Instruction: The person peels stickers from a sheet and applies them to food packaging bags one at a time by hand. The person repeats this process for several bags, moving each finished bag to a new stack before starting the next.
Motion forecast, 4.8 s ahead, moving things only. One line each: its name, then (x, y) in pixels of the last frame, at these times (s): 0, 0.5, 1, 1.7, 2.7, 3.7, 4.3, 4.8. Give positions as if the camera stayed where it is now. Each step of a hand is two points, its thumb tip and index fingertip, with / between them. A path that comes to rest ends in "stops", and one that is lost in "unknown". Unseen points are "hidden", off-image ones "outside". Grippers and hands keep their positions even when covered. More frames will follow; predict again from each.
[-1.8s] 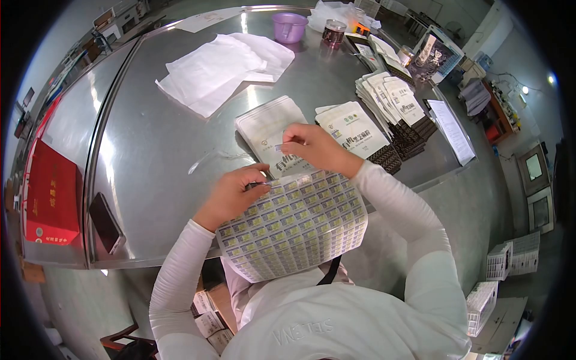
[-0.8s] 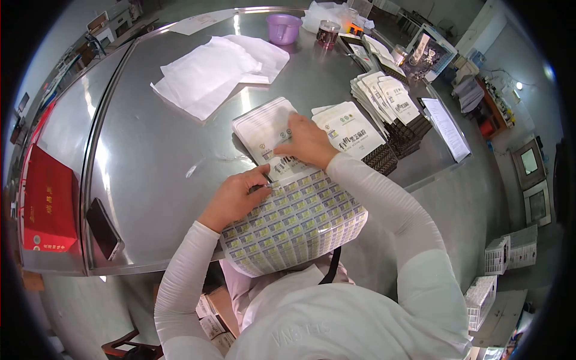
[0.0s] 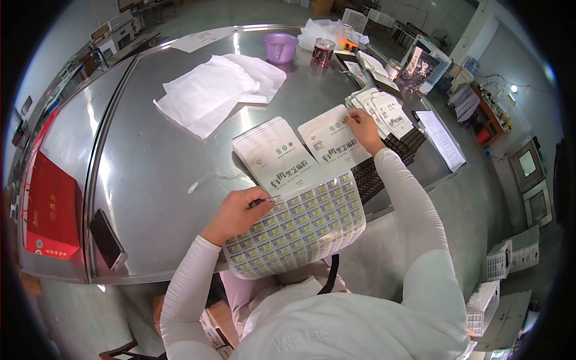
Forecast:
sheet of yellow and blue stickers: (297, 226) (297, 238) (298, 234) (297, 232) (299, 232) (302, 235) (300, 233) (299, 229)
white and black food bag: (280, 165) (280, 165) (280, 165) (280, 165) (285, 165) (342, 147) stops
small yellow and blue sticker: hidden (280, 196) (279, 192) (266, 168) (265, 170) (321, 143) stops
small yellow and blue sticker: hidden hidden hidden hidden hidden (275, 192) (274, 179) (264, 167)
left hand: (271, 205)/(269, 203) (268, 199)/(267, 200) (262, 200)/(261, 201) stops
right hand: (343, 118)/(347, 114) (288, 198)/(289, 189) (287, 192)/(288, 184) (267, 170)/(273, 168) (289, 155)/(301, 139) (281, 196)/(286, 189) (279, 179)/(282, 173) (266, 169)/(272, 165)

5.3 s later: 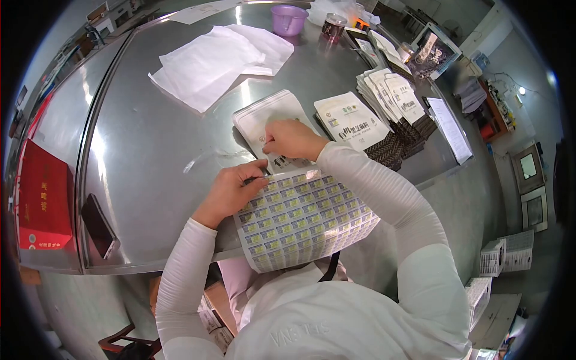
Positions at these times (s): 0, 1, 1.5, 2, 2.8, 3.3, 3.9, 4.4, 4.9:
sheet of yellow and blue stickers: (303, 219) (315, 211) (310, 219) (313, 217) (311, 215) (310, 218) (313, 216) (321, 210) (315, 216)
white and black food bag: (279, 136) (344, 123) (357, 128) (357, 128) (357, 128) (357, 128) (357, 128) hidden hidden
white and black food bag: hidden (283, 137) (283, 137) (283, 137) (283, 137) (283, 137) (288, 139) (352, 132) (353, 128)
small yellow and blue sticker: (267, 147) (321, 121) (334, 126) (334, 126) (334, 126) (334, 126) hidden hidden hidden
small yellow and blue sticker: hidden hidden (276, 177) (280, 168) (265, 144) (267, 147) (268, 146) (332, 125) (331, 126)
left hand: (263, 182)/(263, 180) (269, 184)/(267, 181) (267, 182)/(266, 179) (263, 174)/(261, 175) (265, 177)/(264, 173) (266, 178)/(265, 176) (266, 179)/(265, 177) (267, 178)/(267, 175) (261, 169)/(260, 170)
right hand: (265, 152)/(274, 142) (351, 95)/(351, 90) (282, 181)/(284, 171) (289, 169)/(292, 161) (269, 145)/(276, 143) (270, 147)/(279, 132) (304, 116)/(308, 111) (329, 109)/(333, 95) (282, 174)/(287, 163)

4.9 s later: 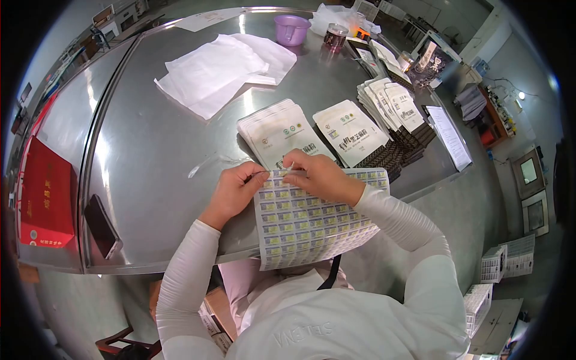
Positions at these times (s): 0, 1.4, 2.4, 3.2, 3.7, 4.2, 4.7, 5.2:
white and black food bag: (286, 145) (286, 145) (291, 150) (353, 134) stops
small yellow and blue sticker: (280, 173) (270, 154) (270, 153) (334, 134) (334, 134) (334, 134) (334, 134) hidden
small yellow and blue sticker: hidden hidden hidden (267, 174) (266, 173) (268, 149) stops
left hand: (265, 175)/(264, 176) (268, 180)/(268, 178) (268, 181)/(266, 180) (260, 169)/(264, 176) (255, 162)/(263, 174) (263, 172)/(268, 168) stops
right hand: (286, 180)/(291, 170) (268, 156)/(277, 147) (301, 129)/(309, 123) (270, 180)/(272, 168) (272, 174)/(274, 169) (272, 149)/(277, 148) (267, 152)/(273, 145) (292, 144)/(308, 119)

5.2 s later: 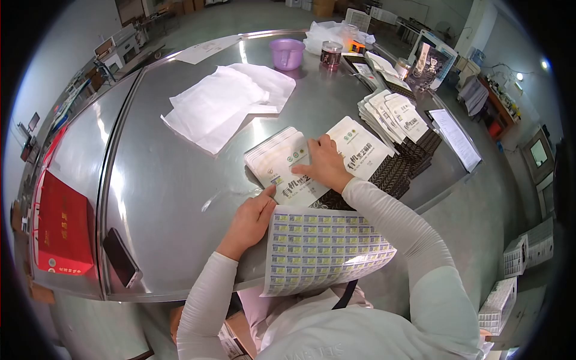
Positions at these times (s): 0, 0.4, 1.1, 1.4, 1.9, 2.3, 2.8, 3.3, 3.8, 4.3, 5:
sheet of yellow and blue stickers: (325, 250) (333, 248) (323, 243) (306, 247) (304, 261) (308, 263) (309, 270) (310, 275) (311, 283) (295, 285) (287, 268)
white and black food bag: (294, 176) (328, 156) (372, 151) stops
white and black food bag: hidden (292, 176) (292, 176) (292, 176) (292, 176) (292, 176) (292, 176) (292, 176) (292, 176) (292, 176) (303, 199)
stack of white and black food bags: (288, 172) (288, 172) (288, 172) (288, 172) (288, 172) (288, 172) (288, 172) (288, 172) (288, 172) (288, 172) (300, 197)
small yellow and blue sticker: (276, 181) (308, 155) (343, 151) (359, 149) stops
left hand: (273, 204)/(271, 209) (271, 199)/(279, 202) (252, 198)/(257, 205) (220, 213)/(228, 221) (205, 245)/(200, 232) (232, 265)/(223, 251) (226, 272)/(220, 262) (211, 298)/(211, 295) (298, 267)/(295, 263) (284, 255)/(280, 253) (274, 246)/(272, 245)
right hand: (298, 171)/(311, 145) (336, 124)/(334, 123) (342, 165)/(341, 144) (376, 187)/(377, 172) (366, 208)/(364, 198) (366, 217)/(365, 200) (369, 222)/(371, 213) (367, 228)/(366, 223) (349, 245)/(348, 237) (333, 233)/(331, 224) (282, 164)/(282, 148)

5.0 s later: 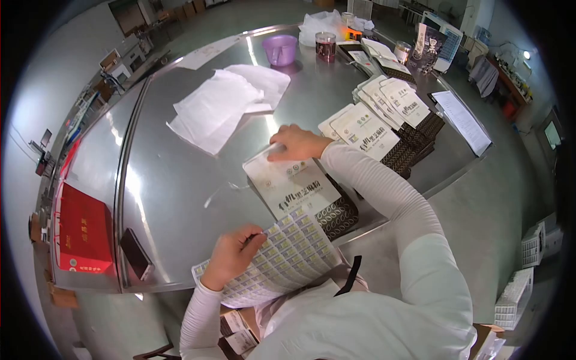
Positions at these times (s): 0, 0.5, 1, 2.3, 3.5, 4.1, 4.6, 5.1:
sheet of yellow and blue stickers: (274, 257) (270, 262) (269, 267) (270, 269) (265, 260) (271, 259) (273, 258) (268, 256)
white and black food bag: (299, 192) (297, 189) (297, 189) (297, 189) (297, 189) (301, 189) (337, 154) (356, 145)
small yellow and blue sticker: hidden (297, 209) (302, 221) (305, 225) (276, 192) (279, 192) (314, 149) (329, 147)
left hand: (261, 237)/(260, 236) (256, 238)/(254, 238) (260, 251)/(255, 249) (262, 249)/(261, 247) (274, 235)/(270, 231) (275, 231)/(272, 228) (270, 233)/(267, 231) (267, 230)/(265, 228)
right hand: (272, 159)/(274, 144) (294, 222)/(293, 213) (301, 228)/(303, 221) (311, 225)/(312, 224) (274, 192)/(282, 190) (301, 180)/(312, 151) (340, 117)/(342, 113) (297, 217)/(292, 202)

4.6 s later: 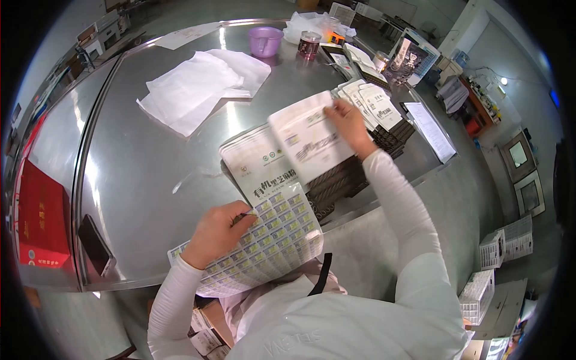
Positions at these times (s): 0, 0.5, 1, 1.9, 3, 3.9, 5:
white and black food bag: (314, 147) (338, 139) (338, 139) (338, 139) (338, 139) hidden hidden
white and black food bag: (269, 176) (269, 176) (269, 176) (269, 176) (276, 181) (336, 139) (336, 139)
small yellow and blue sticker: (292, 140) (312, 138) (312, 138) (312, 138) hidden hidden hidden
small yellow and blue sticker: hidden (274, 194) (274, 197) (249, 178) (249, 179) (312, 139) (312, 139)
small yellow and blue sticker: hidden hidden hidden hidden hidden (269, 196) (247, 176)
left hand: (252, 220)/(247, 219) (249, 218)/(245, 216) (247, 218)/(241, 216) (253, 220)/(246, 219) (256, 216)/(249, 215) (241, 216)/(236, 212) (245, 213)/(241, 208)
right hand: (324, 111)/(325, 108) (280, 205)/(275, 189) (280, 204)/(279, 195) (250, 178)/(256, 176) (280, 163)/(290, 140) (274, 203)/(277, 194) (249, 177)/(255, 175)

